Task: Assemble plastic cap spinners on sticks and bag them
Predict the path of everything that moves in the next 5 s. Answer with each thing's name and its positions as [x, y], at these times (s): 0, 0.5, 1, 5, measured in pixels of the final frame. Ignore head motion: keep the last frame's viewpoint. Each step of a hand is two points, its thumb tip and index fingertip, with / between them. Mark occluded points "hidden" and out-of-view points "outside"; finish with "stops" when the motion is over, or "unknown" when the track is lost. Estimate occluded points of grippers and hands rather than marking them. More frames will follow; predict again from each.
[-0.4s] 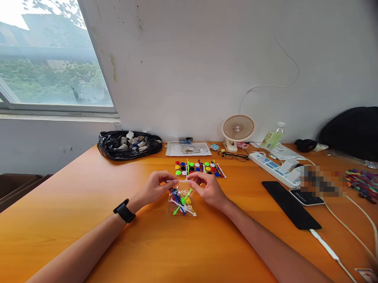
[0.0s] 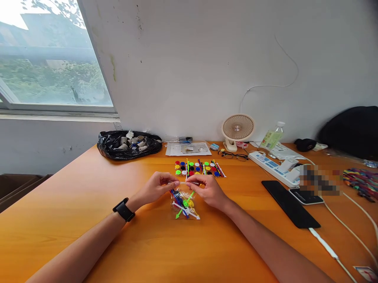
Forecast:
clear zip bag of spinners: [184, 202] [186, 213] [183, 205] [116, 178]
left hand: [180, 184]/[180, 186] [183, 194]/[179, 195] [177, 185]/[170, 191] [188, 214]/[195, 203]
right hand: [186, 184]/[185, 186] [182, 192]/[187, 198] [187, 185]/[192, 192] unknown

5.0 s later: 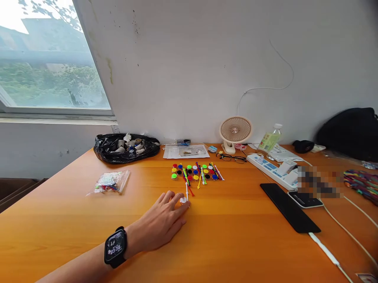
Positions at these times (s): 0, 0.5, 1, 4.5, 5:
white plastic cap: [183, 200] [178, 199] [173, 198] [187, 199] [187, 199]
white arrow stick: [187, 191] [181, 189] [175, 187] [183, 190] [186, 190]

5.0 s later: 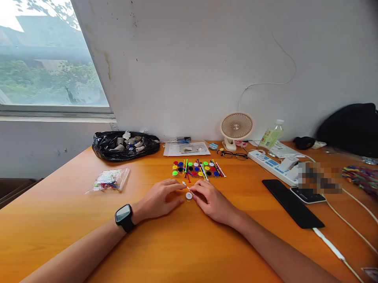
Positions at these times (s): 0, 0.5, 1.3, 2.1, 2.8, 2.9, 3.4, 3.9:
white arrow stick: [188, 188] [191, 193] [189, 196] stops
left hand: [182, 197]/[185, 191] [183, 195]/[186, 196] [182, 197]/[187, 197] [185, 204]/[190, 203] [179, 191]/[183, 178] [170, 180]/[174, 170] [172, 183]/[181, 173] [172, 182]/[180, 170]
right hand: [194, 196]/[187, 196] [196, 192]/[195, 196] [195, 195]/[195, 199] [199, 198]/[197, 203] [202, 178]/[197, 186] [208, 170]/[202, 182] [205, 173]/[203, 182] [203, 174]/[196, 182]

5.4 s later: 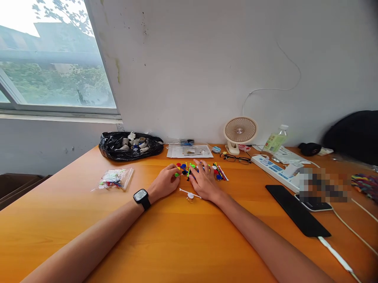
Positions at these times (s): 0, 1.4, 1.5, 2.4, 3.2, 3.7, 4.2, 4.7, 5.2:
green plastic cap: [177, 175] [177, 178] [180, 181] [191, 197] stops
green arrow stick: [190, 168] [186, 171] [186, 179] [211, 185] [192, 194] stops
left hand: [180, 176]/[183, 176] [182, 178]/[186, 177] [183, 183]/[186, 182] [193, 202]/[195, 195] [186, 197]/[189, 198] [190, 201]/[193, 202] [193, 203]/[195, 189] [179, 179]/[184, 170] [181, 180]/[187, 170]
right hand: [191, 175]/[189, 167] [193, 174]/[189, 176] [190, 182]/[187, 183] [219, 188]/[218, 192] [191, 193]/[195, 190] [191, 194]/[192, 193] [198, 186]/[198, 183] [208, 173]/[205, 180] [214, 169]/[207, 180]

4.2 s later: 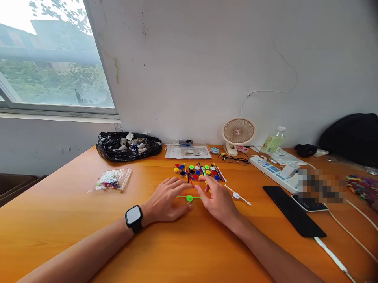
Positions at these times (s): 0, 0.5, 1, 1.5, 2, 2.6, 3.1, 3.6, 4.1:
black arrow stick: [188, 175] [188, 175] [188, 175] [188, 175] [185, 176] [184, 176] [182, 175] [180, 172] [173, 176]
left hand: [191, 205]/[194, 190] [177, 180]/[183, 171] [179, 181]/[185, 171] [182, 184]/[191, 179] [179, 178]/[185, 183] [179, 181]/[179, 184] [176, 178]/[175, 182] [173, 179]/[171, 181] [175, 178]/[177, 176]
right hand: [197, 187]/[197, 184] [206, 174]/[204, 181] [212, 170]/[205, 181] [212, 169]/[203, 182] [209, 173]/[201, 185] [208, 175]/[200, 188] [207, 176]/[200, 189] [197, 189]/[195, 193] [193, 207]/[189, 205]

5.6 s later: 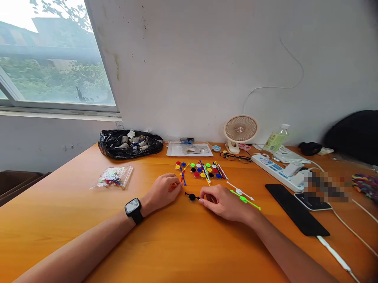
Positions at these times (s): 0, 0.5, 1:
left hand: [183, 183]/[181, 191] [184, 189]/[190, 183] [186, 188]/[192, 185]
right hand: [202, 201]/[205, 205] [201, 190]/[195, 192] [199, 191]/[197, 196]

